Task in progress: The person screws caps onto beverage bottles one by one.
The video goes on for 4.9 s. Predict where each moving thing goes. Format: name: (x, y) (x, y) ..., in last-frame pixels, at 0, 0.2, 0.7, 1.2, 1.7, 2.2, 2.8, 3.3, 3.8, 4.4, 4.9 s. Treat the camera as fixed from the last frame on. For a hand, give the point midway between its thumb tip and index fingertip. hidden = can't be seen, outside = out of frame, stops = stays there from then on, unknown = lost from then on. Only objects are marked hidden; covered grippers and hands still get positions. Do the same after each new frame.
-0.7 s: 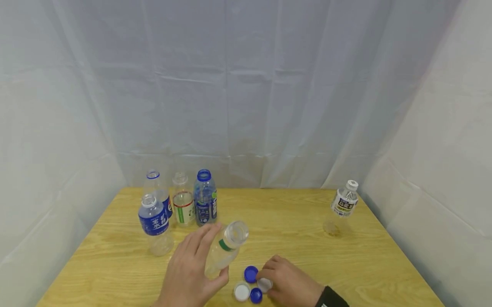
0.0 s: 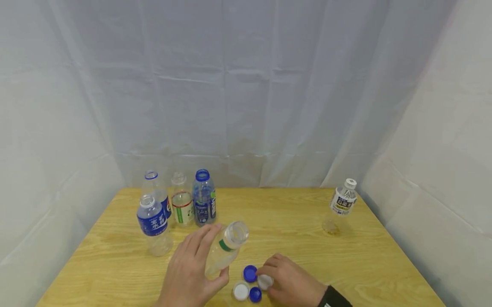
clear bottle with green neck band: (219, 255) (219, 255) (220, 257) (222, 259) (225, 260) (229, 262) (230, 262) (231, 265) stops
wide white bottle cap: (265, 281) (265, 280) (266, 275) (273, 266) (275, 251) (276, 240) (266, 247) (263, 251) (264, 253) (263, 254) (268, 256)
left hand: (219, 244) (220, 244) (221, 245) (223, 247) (225, 249) (230, 251) (232, 253) (235, 256) (236, 258) (238, 260) (240, 261)
right hand: (255, 277) (255, 276) (254, 271) (261, 263) (265, 248) (269, 243) (254, 245) (251, 248) (253, 253) (254, 257) (254, 252)

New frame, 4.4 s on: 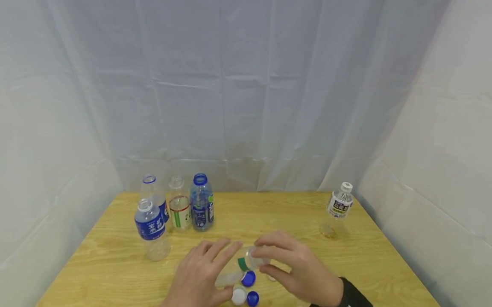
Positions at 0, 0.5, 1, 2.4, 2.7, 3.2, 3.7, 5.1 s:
clear bottle with green neck band: (227, 269) (228, 271) (229, 269) (230, 269) (232, 265) (237, 263) (254, 249) (343, 232)
wide white bottle cap: (260, 257) (265, 259) (268, 258) (269, 258) (269, 254) (269, 253) (285, 241) (365, 196)
left hand: (235, 263) (238, 264) (239, 264) (240, 263) (241, 257) (244, 254) (241, 251) (220, 246)
right hand: (251, 259) (251, 255) (253, 248) (256, 257) (256, 250) (256, 248) (271, 236) (350, 194)

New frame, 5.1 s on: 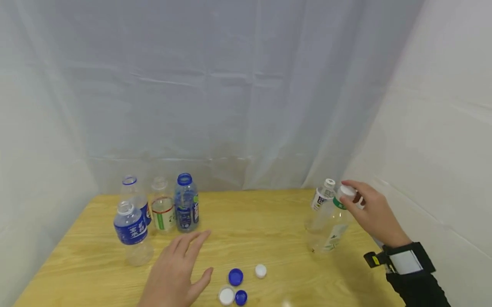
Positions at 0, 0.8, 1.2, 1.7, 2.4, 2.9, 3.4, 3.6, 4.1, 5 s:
clear bottle with green neck band: (329, 225) (337, 223) (339, 222) stops
wide white bottle cap: (347, 191) (353, 189) stops
left hand: (207, 247) (205, 248) (205, 248) (204, 249) (203, 249) (201, 250) (198, 251) (197, 251) (193, 251) (184, 244)
right hand: (333, 190) (339, 187) (342, 185) (341, 185) (331, 186) (303, 200) (279, 217) (273, 221) (262, 236) (247, 257)

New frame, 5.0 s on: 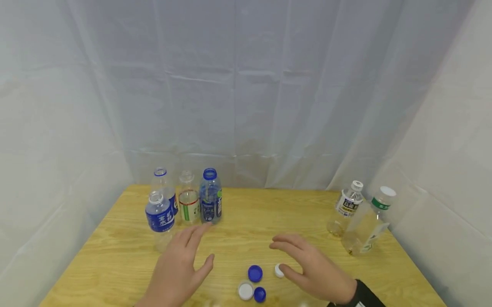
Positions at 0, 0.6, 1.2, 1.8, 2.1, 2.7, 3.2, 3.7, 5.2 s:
clear water bottle with blue label: (161, 221) (161, 221) (162, 219) (163, 222) (162, 223) (180, 227) (194, 239) (201, 252) (209, 268)
left hand: (207, 236) (159, 201) (156, 201) (159, 205) (161, 206) (182, 216) (199, 229) (213, 240) (223, 256)
right hand: (267, 254) (265, 256) (272, 255) (275, 254) (274, 255) (272, 254) (272, 257) (270, 258) (264, 267)

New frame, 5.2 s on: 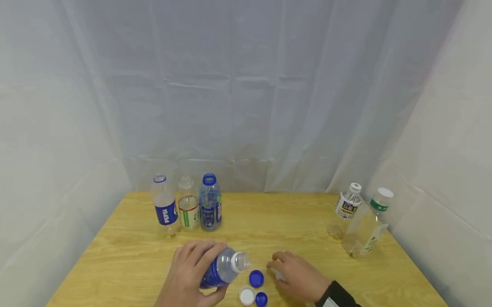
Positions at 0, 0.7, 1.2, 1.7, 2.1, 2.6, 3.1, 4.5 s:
clear water bottle with blue label: (210, 273) (212, 275) (216, 276) (217, 276) (221, 276) stops
small white cap with blue top: (280, 275) (280, 275) (278, 270) (276, 264) (277, 265) (273, 270) (265, 273) (267, 273)
left hand: (224, 261) (225, 265) (228, 267) (230, 266) (232, 267) (235, 267) (241, 270) (242, 272)

